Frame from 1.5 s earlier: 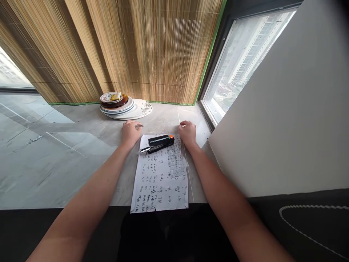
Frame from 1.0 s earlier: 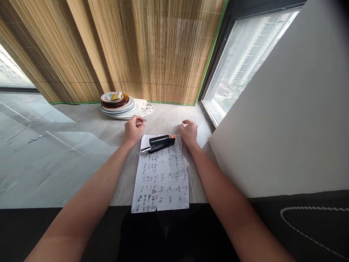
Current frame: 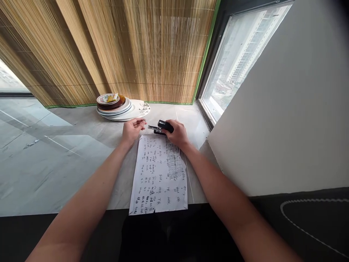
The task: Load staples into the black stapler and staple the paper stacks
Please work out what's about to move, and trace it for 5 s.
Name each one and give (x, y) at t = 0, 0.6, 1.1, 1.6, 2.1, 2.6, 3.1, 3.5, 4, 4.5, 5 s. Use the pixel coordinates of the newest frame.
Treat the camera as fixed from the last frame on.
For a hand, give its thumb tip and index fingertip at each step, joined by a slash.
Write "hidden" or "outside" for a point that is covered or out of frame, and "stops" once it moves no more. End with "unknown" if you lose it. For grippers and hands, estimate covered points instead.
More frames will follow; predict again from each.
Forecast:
black stapler: (164, 128) (163, 128) (163, 128) (168, 127) (164, 131) (201, 158) (200, 170) (200, 169) (197, 169) stops
left hand: (146, 121)/(146, 120) (150, 124)/(148, 119) (156, 128)/(155, 128) (153, 130)/(154, 130) (158, 133)/(152, 129) (175, 159)/(179, 158) (176, 173)/(185, 168) (178, 179)/(186, 173) (185, 185)/(196, 170) stops
right hand: (163, 130)/(164, 124) (162, 130)/(163, 125) (162, 131)/(163, 126) (166, 129)/(166, 123) (160, 133)/(159, 128) (199, 158)/(197, 147) (195, 173)/(190, 161) (201, 172)/(194, 163) (197, 174)/(188, 165) (197, 174)/(184, 165) (200, 175)/(183, 167)

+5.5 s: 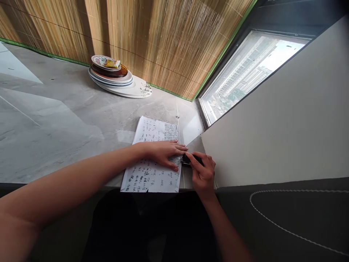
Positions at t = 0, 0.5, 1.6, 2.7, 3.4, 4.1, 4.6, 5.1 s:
black stapler: (190, 160) (190, 160) (187, 162) (188, 152) (187, 152) (183, 145) stops
handwritten paper stack: (153, 156) (152, 157) (153, 156) (151, 156) (157, 161) (131, 165) (130, 164) (121, 174)
left hand: (178, 172)/(191, 158) (179, 172)/(190, 158) (178, 171)/(191, 157) (172, 142)/(172, 128) (177, 154)/(173, 136) (155, 152)/(155, 136) (89, 176)/(68, 176) (100, 198)/(108, 189)
right hand: (196, 163)/(186, 153) (194, 163)/(188, 152) (192, 167)/(180, 156) (196, 158)/(195, 149) (197, 158)/(195, 150) (192, 151)/(191, 143) (188, 123)/(184, 121) (176, 123)/(172, 121)

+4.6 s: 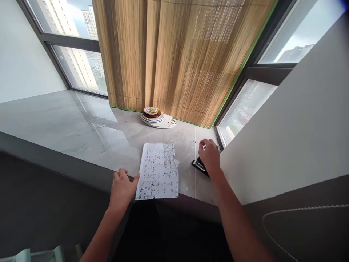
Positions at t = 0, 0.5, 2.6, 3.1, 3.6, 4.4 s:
handwritten paper stack: (158, 170) (156, 171) hidden hidden hidden outside
left hand: (136, 173)/(127, 172) (142, 183)/(145, 183) unknown
right hand: (201, 145)/(198, 144) (195, 146)/(191, 144) outside outside outside outside

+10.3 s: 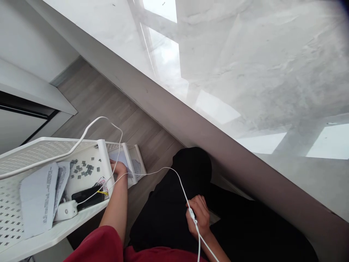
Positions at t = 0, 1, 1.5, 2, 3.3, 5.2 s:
printed paper stack: hidden (156, 168) (140, 191) hidden (314, 121) (321, 166)
right hand: (192, 206)/(187, 209) (156, 172)/(154, 166) (220, 210)/(208, 167) unknown

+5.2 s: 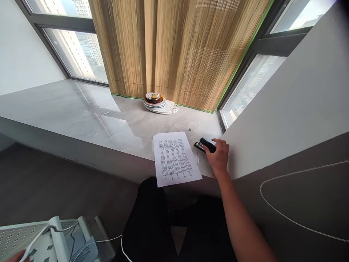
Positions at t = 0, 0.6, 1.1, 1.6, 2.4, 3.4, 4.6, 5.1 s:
black stapler: (207, 146) (176, 146) (182, 142) (183, 141) (180, 137) (186, 144) (187, 144) (189, 144)
printed paper stack: (175, 158) (175, 158) (179, 150) (180, 148) (179, 147) (184, 152) stops
right hand: (205, 144)/(209, 140) (176, 146)/(177, 145) (190, 142)/(187, 143) (192, 139)/(188, 141) (180, 141)/(179, 135) (186, 146)/(185, 144) (186, 148)/(187, 143) (186, 149)/(189, 144)

